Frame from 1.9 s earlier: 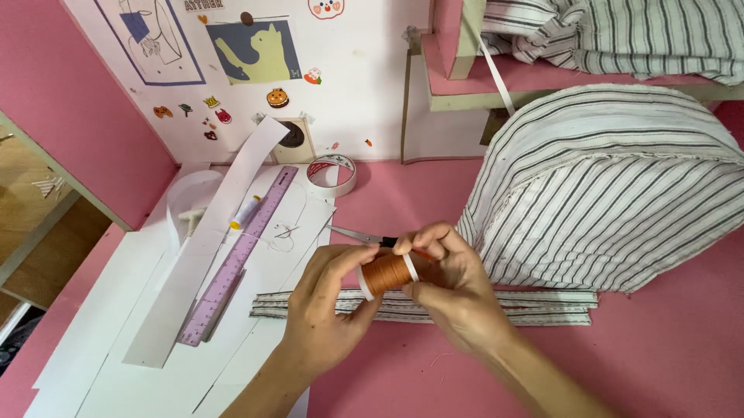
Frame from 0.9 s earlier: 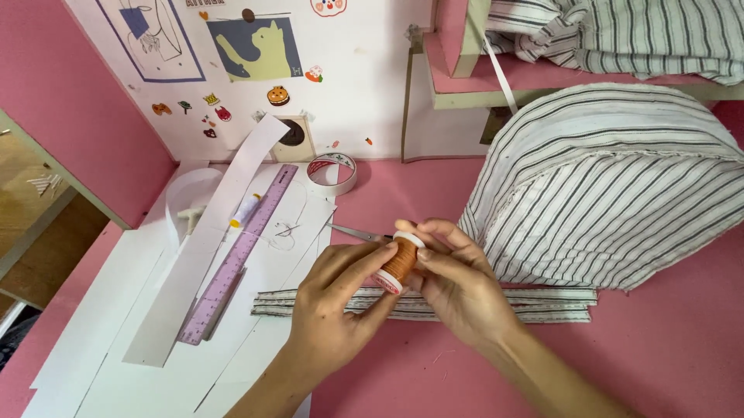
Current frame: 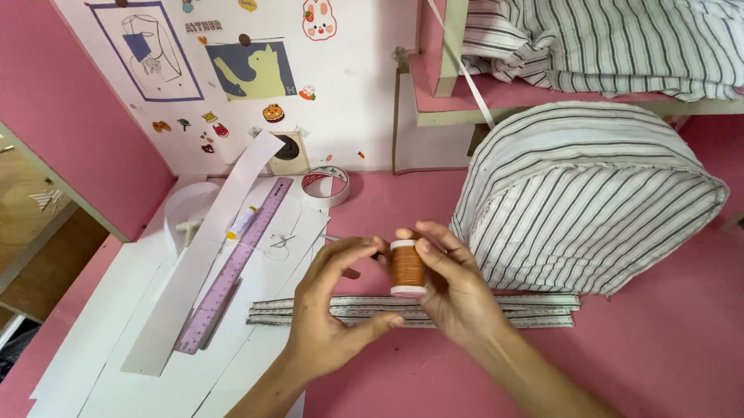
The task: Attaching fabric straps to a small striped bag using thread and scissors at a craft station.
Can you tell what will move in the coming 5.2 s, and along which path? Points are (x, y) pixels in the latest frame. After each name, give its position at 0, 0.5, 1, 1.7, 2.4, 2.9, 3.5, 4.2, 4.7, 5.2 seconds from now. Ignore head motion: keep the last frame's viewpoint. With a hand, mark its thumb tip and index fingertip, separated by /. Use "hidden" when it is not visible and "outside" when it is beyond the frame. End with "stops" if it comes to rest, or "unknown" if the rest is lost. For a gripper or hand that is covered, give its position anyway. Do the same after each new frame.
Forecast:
orange thread spool: (407, 268) (408, 282) (406, 292) (395, 307) (392, 311) (369, 283) (359, 281) (360, 282) (363, 279) (415, 201)
left hand: (402, 318)/(377, 246) (412, 325)/(384, 246) (417, 323)/(389, 265) (416, 325)/(396, 279) (422, 334)/(385, 281) (393, 295)/(371, 255) (377, 288)/(364, 249) (384, 295)/(365, 249) (389, 312)/(350, 251) (427, 248)/(395, 141)
right hand: (418, 249)/(418, 227) (409, 255)/(395, 218) (431, 234)/(372, 237) (377, 266)/(354, 270) (373, 289)/(370, 285) (398, 262)/(390, 255) (382, 281)/(377, 278) (384, 280)/(377, 278) (384, 286)/(372, 256) (437, 268)/(426, 130)

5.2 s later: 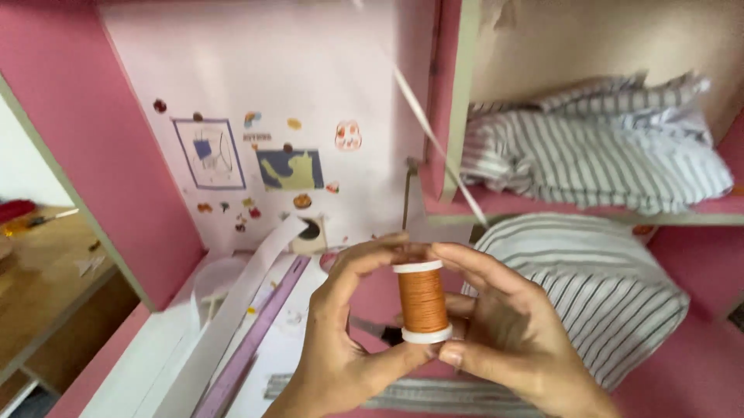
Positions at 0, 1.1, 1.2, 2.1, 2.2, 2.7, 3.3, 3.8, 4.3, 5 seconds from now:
orange thread spool: (422, 301) (499, 227) (497, 229) (449, 268) (441, 285) (382, 328) (371, 287) (371, 292) stops
left hand: (432, 338)/(409, 257) (482, 260)/(449, 241) (481, 257)/(450, 241) (398, 295)/(410, 306) (388, 306)/(396, 319) (316, 293)/(317, 299) (281, 302)/(280, 299) (294, 298)/(291, 297) (333, 318)/(332, 322) (300, 314)/(300, 315)
right hand: (439, 355)/(430, 249) (488, 285)/(571, 223) (483, 284)/(554, 237) (441, 299)/(464, 242) (432, 311)/(454, 260) (381, 344)/(387, 305) (356, 299)/(370, 277) (378, 271)/(374, 294) (348, 325)/(341, 312) (389, 316)/(384, 311)

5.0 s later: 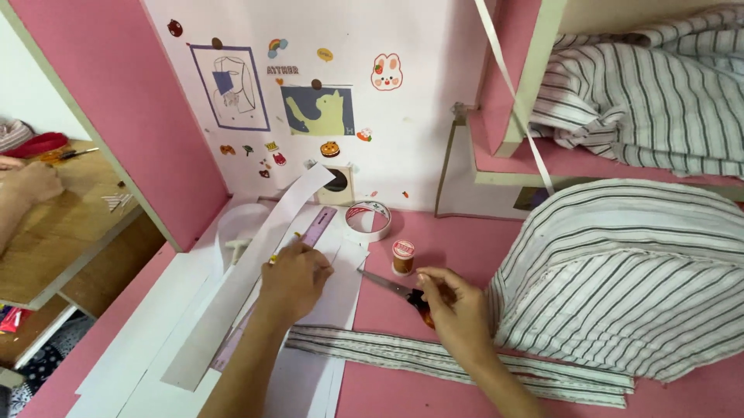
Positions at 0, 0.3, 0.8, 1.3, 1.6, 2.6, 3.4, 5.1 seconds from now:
needle with pale thread: hidden (312, 246) (278, 224) (399, 279) (405, 283) (390, 287) (431, 279) outside
left hand: (326, 268)/(326, 268) (308, 249)/(317, 255) (274, 221)/(269, 207) (398, 273)/(407, 265) (405, 283)/(414, 266) (352, 295)/(355, 313) (291, 239)/(275, 253) outside
right hand: (422, 279)/(417, 274) (417, 285)/(410, 277) (415, 285)/(413, 270) (402, 289)/(395, 273) (411, 285)/(404, 278) (450, 267)/(442, 267) (667, 261)/(640, 255) unknown

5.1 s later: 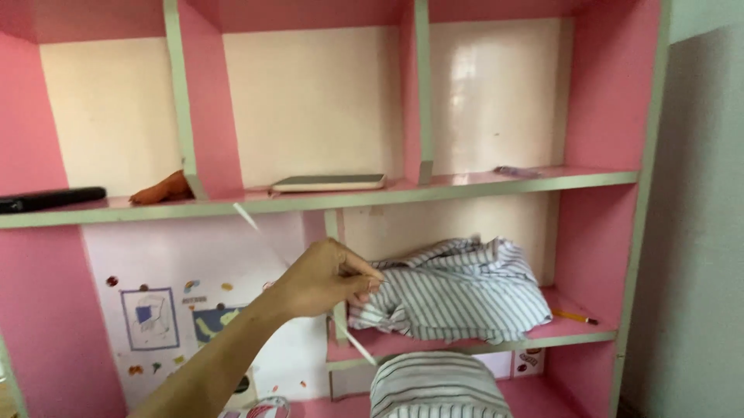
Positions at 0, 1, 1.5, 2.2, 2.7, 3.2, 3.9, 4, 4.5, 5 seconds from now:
needle with pale thread: (384, 282) (489, 304) hidden hidden outside outside outside outside outside outside
left hand: (373, 285)/(387, 280) (484, 302)/(484, 292) (570, 283)/(573, 249) outside outside outside outside outside outside outside

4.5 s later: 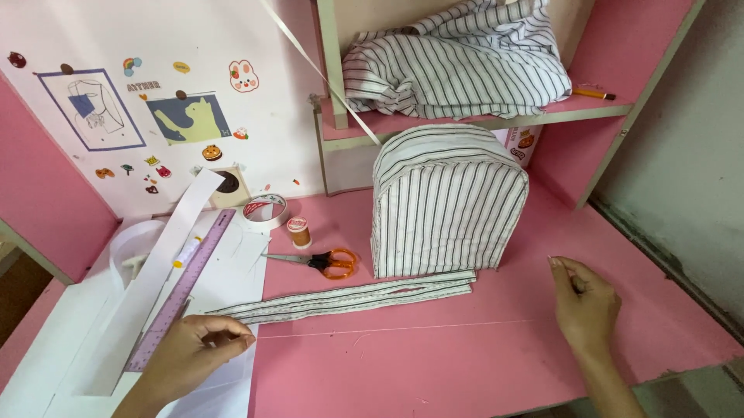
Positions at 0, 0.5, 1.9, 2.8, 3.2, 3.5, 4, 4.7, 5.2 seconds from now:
needle with pale thread: (401, 329) (403, 331) (387, 339) (396, 348) (398, 349) (400, 348) (402, 349) stops
left hand: (250, 340)/(254, 348) (246, 343)/(256, 347) (269, 349)/(269, 367) (248, 348)/(250, 353) (256, 343)/(260, 348) (259, 345)/(258, 354) (265, 342)/(260, 349) (256, 342)/(257, 349) (240, 341)/(257, 344)
right hand: (555, 263)/(551, 263) (565, 265)/(561, 267) (523, 287)/(516, 280) (561, 271)/(552, 269) (556, 271)/(549, 273) (553, 273)/(548, 275) (555, 272)/(550, 275) (556, 274)/(548, 274) (562, 276)/(554, 275)

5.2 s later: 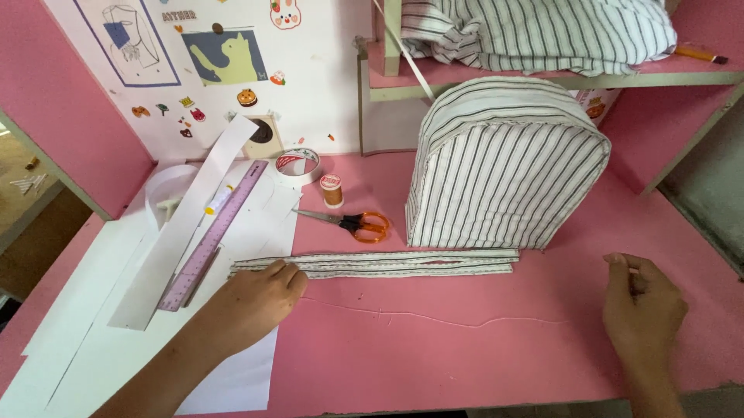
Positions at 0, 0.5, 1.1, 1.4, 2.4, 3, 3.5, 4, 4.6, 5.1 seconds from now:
needle with pale thread: (435, 319) (445, 281) (448, 280) (451, 314) (382, 295) (368, 290) (363, 281) (381, 238) (387, 258) (390, 260)
left hand: (266, 289)/(283, 293) (231, 287)/(239, 293) (251, 286)/(249, 293) (293, 288)/(287, 300) (365, 266)/(361, 279) (364, 264)/(360, 255) (354, 262)/(354, 258) (285, 221)/(287, 229) (179, 216)/(163, 232) (194, 247)/(183, 257)
right hand: (621, 259)/(609, 258) (698, 264)/(679, 267) (702, 275)/(690, 275) (671, 277)/(659, 258) (376, 270)/(370, 273) (386, 259)/(380, 264) (376, 264)/(370, 268) (445, 262)/(442, 267) (578, 227)/(574, 228) (598, 240)/(598, 219)

